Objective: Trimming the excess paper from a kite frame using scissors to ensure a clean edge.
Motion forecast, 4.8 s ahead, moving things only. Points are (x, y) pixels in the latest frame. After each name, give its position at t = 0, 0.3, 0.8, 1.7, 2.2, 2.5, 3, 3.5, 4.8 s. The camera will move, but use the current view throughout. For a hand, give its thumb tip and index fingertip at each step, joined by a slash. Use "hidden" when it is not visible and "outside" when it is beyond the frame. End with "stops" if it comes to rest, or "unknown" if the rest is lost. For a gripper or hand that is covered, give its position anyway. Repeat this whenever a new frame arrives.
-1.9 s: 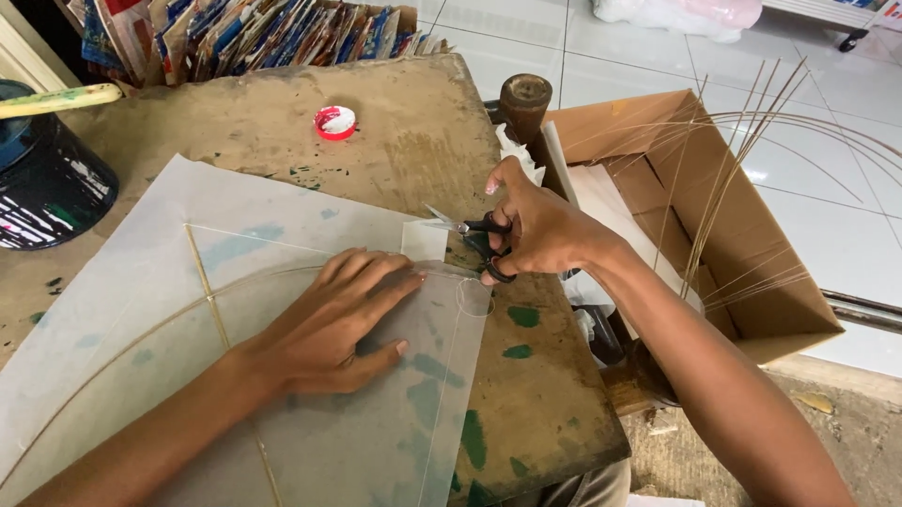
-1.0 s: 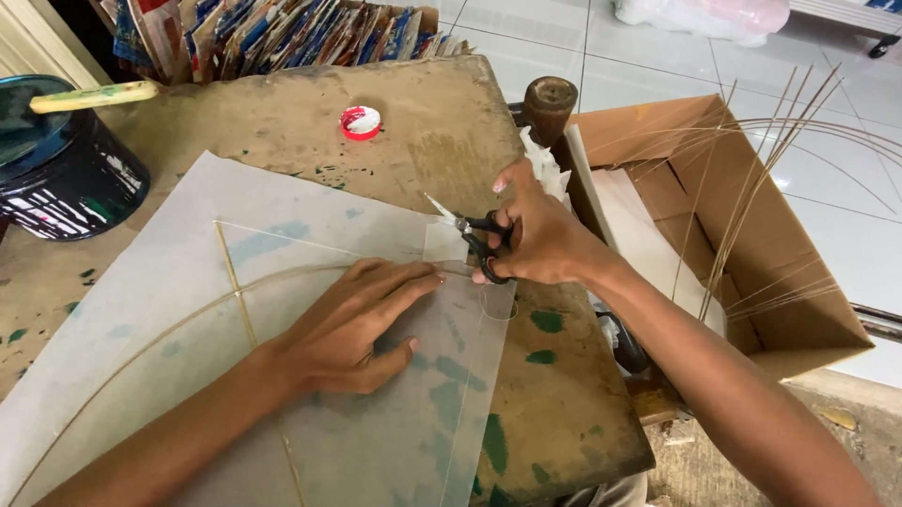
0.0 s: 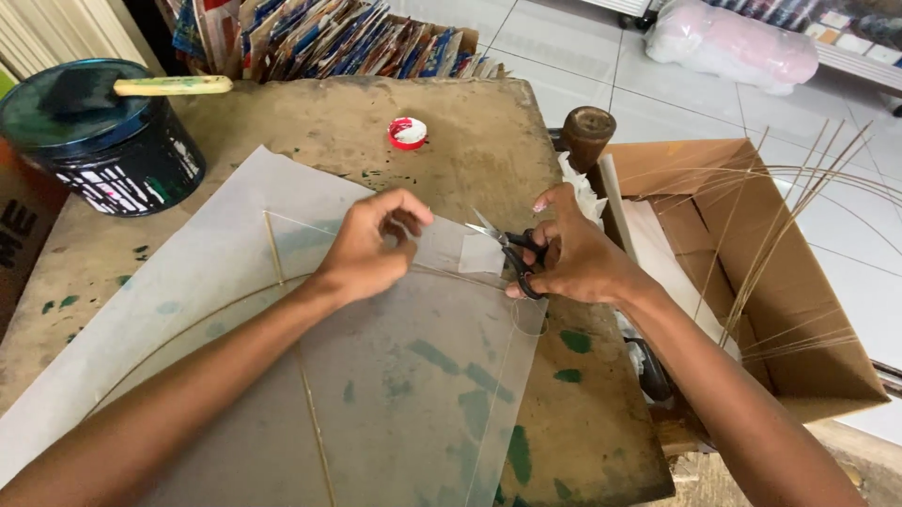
black-handled scissors: (507, 244) (508, 242) (516, 240) (505, 189) (445, 131) (514, 240) (482, 264) (482, 263) (468, 259)
strip of excess white paper: (475, 251) (475, 251) (475, 251) (474, 226) (407, 174) (399, 179) (411, 175) (437, 162) (443, 213)
left hand: (407, 243)/(430, 220) (403, 212)/(419, 212) (413, 224)/(434, 215) (423, 221)/(440, 213) (426, 215)/(414, 218) (421, 207)/(414, 220) (419, 215)/(428, 199) (451, 211)/(459, 184) (439, 178)/(428, 198)
right hand: (515, 291)/(535, 217) (515, 290)/(535, 215) (520, 287)/(543, 209) (490, 231)/(534, 151) (418, 174)/(479, 110) (504, 272)/(509, 206) (487, 295)/(485, 231) (487, 291)/(485, 231) (481, 285)/(457, 210)

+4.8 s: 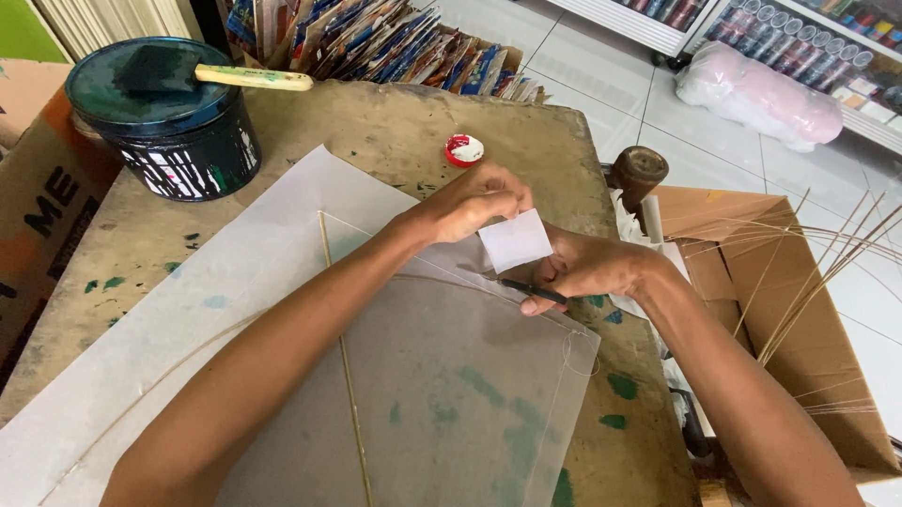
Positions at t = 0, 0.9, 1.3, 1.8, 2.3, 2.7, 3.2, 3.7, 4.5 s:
black-handled scissors: (519, 287) (519, 290) (517, 288) (510, 283) (508, 284) (503, 281) (493, 277) stops
strip of excess white paper: (512, 242) (509, 243) (507, 243) (509, 241) (508, 241) (509, 241) (504, 238) (489, 243) (486, 246)
left hand: (519, 209)/(502, 227) (517, 211)/(511, 229) (514, 211)/(507, 227) (517, 215)/(508, 230) (520, 219)/(517, 234) (518, 216)/(519, 231) (515, 215)/(519, 225) (490, 194)/(494, 196) (461, 225)/(467, 221)
right hand: (533, 317)/(509, 236) (533, 319)/(506, 235) (534, 319)/(506, 233) (520, 312)/(501, 235) (522, 311)/(501, 241) (514, 307)/(501, 254) (494, 308)/(493, 268) (497, 307)/(496, 252) (500, 302)/(500, 247)

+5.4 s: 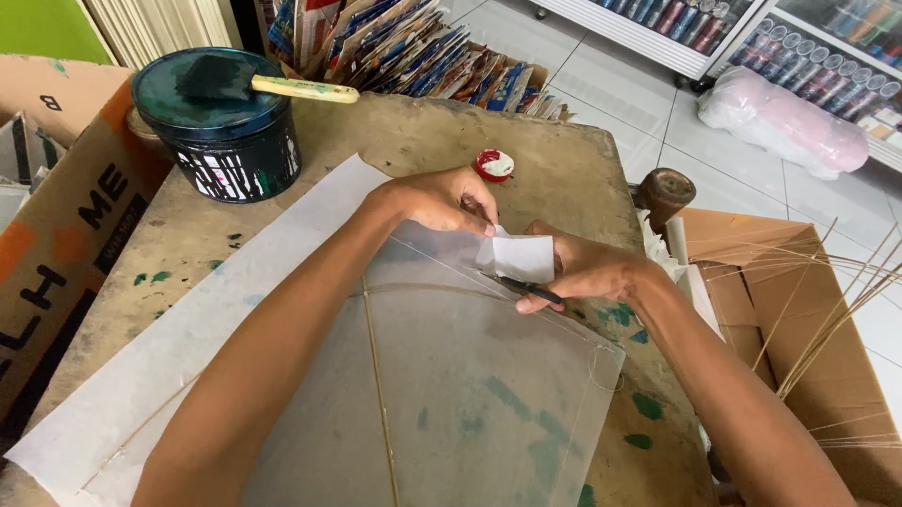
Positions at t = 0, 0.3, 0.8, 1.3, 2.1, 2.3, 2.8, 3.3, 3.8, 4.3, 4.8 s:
black-handled scissors: (516, 284) (513, 285) (507, 282) (501, 279) (493, 274) (490, 273) (486, 273) (484, 271) (479, 269) (471, 265) (466, 264)
strip of excess white paper: (516, 256) (515, 256) (516, 254) (514, 251) (508, 247) (507, 247) (503, 245) (498, 240) (494, 239) (484, 235) (481, 233)
left hand: (496, 236)/(502, 234) (494, 235)/(500, 231) (496, 236)/(503, 230) (496, 234)/(504, 228) (494, 231)/(504, 225) (494, 231)/(505, 224) (495, 231)/(508, 224) (463, 215)/(483, 212) stops
right hand: (522, 316)/(525, 264) (522, 313)/(525, 262) (513, 315)/(517, 264) (505, 315)/(510, 263) (495, 308)/(503, 259) (492, 310)/(500, 259) (488, 306)/(495, 257) (483, 299)/(487, 245) (481, 302)/(485, 252) (471, 297)/(471, 246) (464, 299)/(467, 250)

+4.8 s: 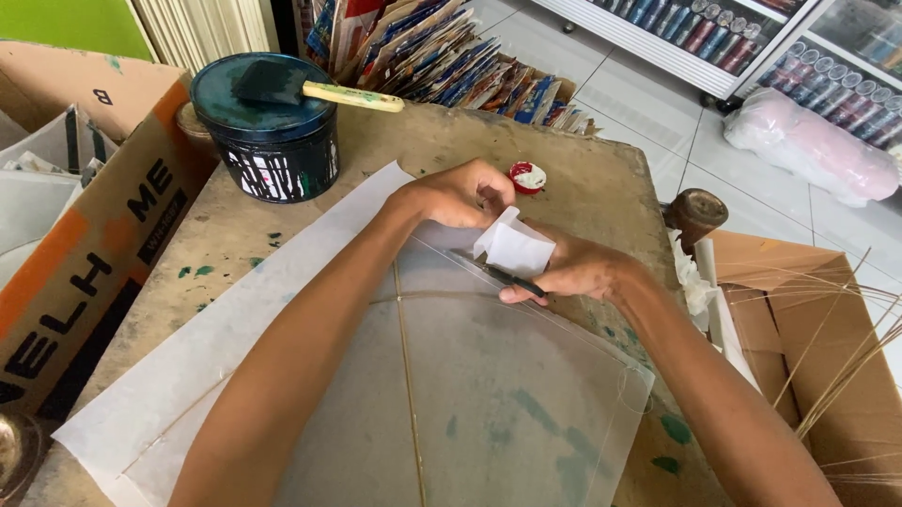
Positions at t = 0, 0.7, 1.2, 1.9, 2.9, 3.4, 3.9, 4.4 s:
black-handled scissors: (500, 275) (494, 272) (490, 271) (489, 270) (483, 265) (479, 262) (471, 258) (466, 256)
strip of excess white paper: (514, 245) (510, 242) (506, 241) (503, 236) (496, 231) (493, 228) (489, 226) (483, 224)
left hand: (501, 222)/(518, 220) (502, 223)/(517, 218) (502, 224)/(514, 213) (486, 224)/(498, 212) (486, 223)/(498, 210) (484, 222)/(497, 209) (479, 221)/(498, 206) (474, 219)/(499, 204)
right hand: (499, 310)/(501, 261) (491, 306)/(493, 253) (490, 302)/(492, 252) (488, 308)/(488, 259) (483, 300)/(486, 258) (473, 292)/(485, 261) (467, 289)/(474, 252) (456, 284)/(468, 248)

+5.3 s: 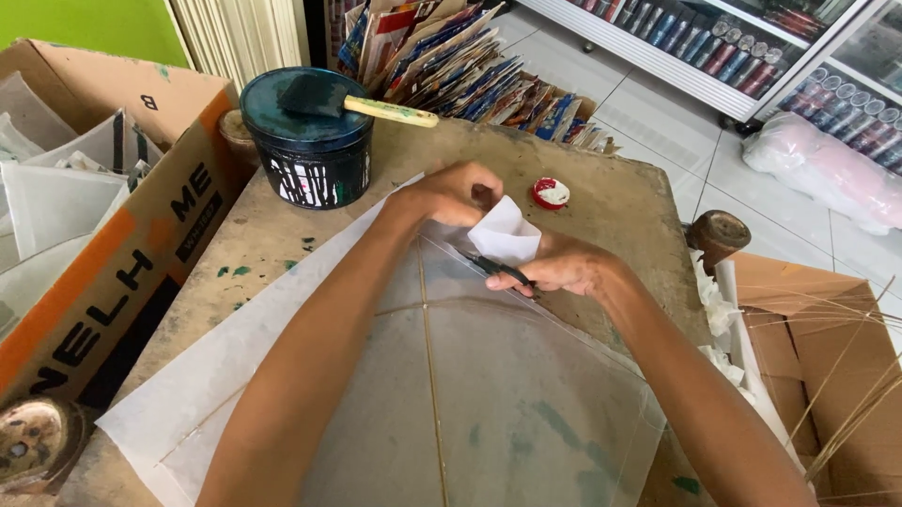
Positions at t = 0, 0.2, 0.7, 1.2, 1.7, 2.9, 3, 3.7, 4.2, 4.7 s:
black-handled scissors: (488, 266) (484, 262) (482, 261) (474, 254) (469, 249) (459, 239) (458, 239) (445, 236) (445, 237) (441, 230)
strip of excess white paper: (503, 232) (501, 229) (496, 228) (491, 223) (482, 219) (468, 214) (468, 213) (461, 209) (457, 206) (455, 200)
left hand: (486, 223)/(500, 214) (480, 222)/(497, 211) (479, 221)/(496, 206) (478, 217)/(497, 201) (482, 219)/(494, 199) (480, 203)/(493, 189) (479, 204)/(494, 187) (470, 197)/(487, 179) (449, 192)/(461, 183) (459, 191)/(466, 176)
right hand: (484, 293)/(492, 263) (479, 288)/(493, 271) (476, 288)/(490, 268) (460, 281)/(482, 269) (455, 274)/(478, 264) (441, 260)/(464, 252) (446, 262)/(463, 247) (430, 260)/(454, 250) (436, 262)/(451, 246) (427, 251)/(450, 245)

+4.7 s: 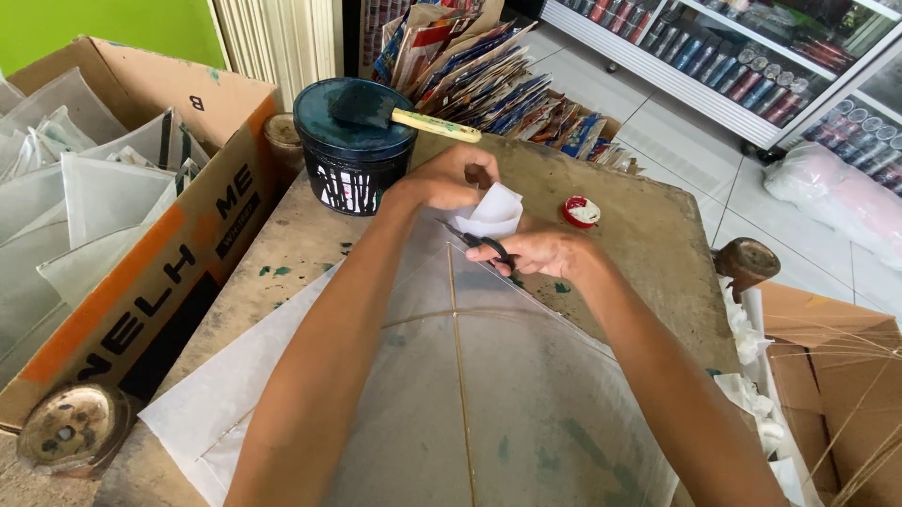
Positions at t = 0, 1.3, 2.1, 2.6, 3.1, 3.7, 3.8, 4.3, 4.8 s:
black-handled scissors: (476, 241) (466, 236) (472, 236) (559, 260) (696, 363) (858, 360) (849, 359) (791, 371) (766, 360)
strip of excess white paper: (490, 213) (479, 208) (483, 205) (572, 220) (652, 266) (762, 371) (766, 391) (718, 400) (738, 409)
left hand: (495, 203)/(502, 190) (496, 197)/(502, 182) (504, 193)/(510, 176) (571, 212)/(564, 211) (649, 223)/(660, 210) (820, 365)/(808, 344) (814, 361)/(818, 359) (757, 374)/(741, 373) (771, 378)/(756, 380)
right hand: (463, 261)/(484, 256) (441, 253)/(470, 247) (451, 254)/(474, 242) (537, 281)/(553, 252) (680, 383)/(723, 288) (823, 369)/outside (833, 387)/outside (805, 385)/(822, 378) (756, 389)/(822, 374)

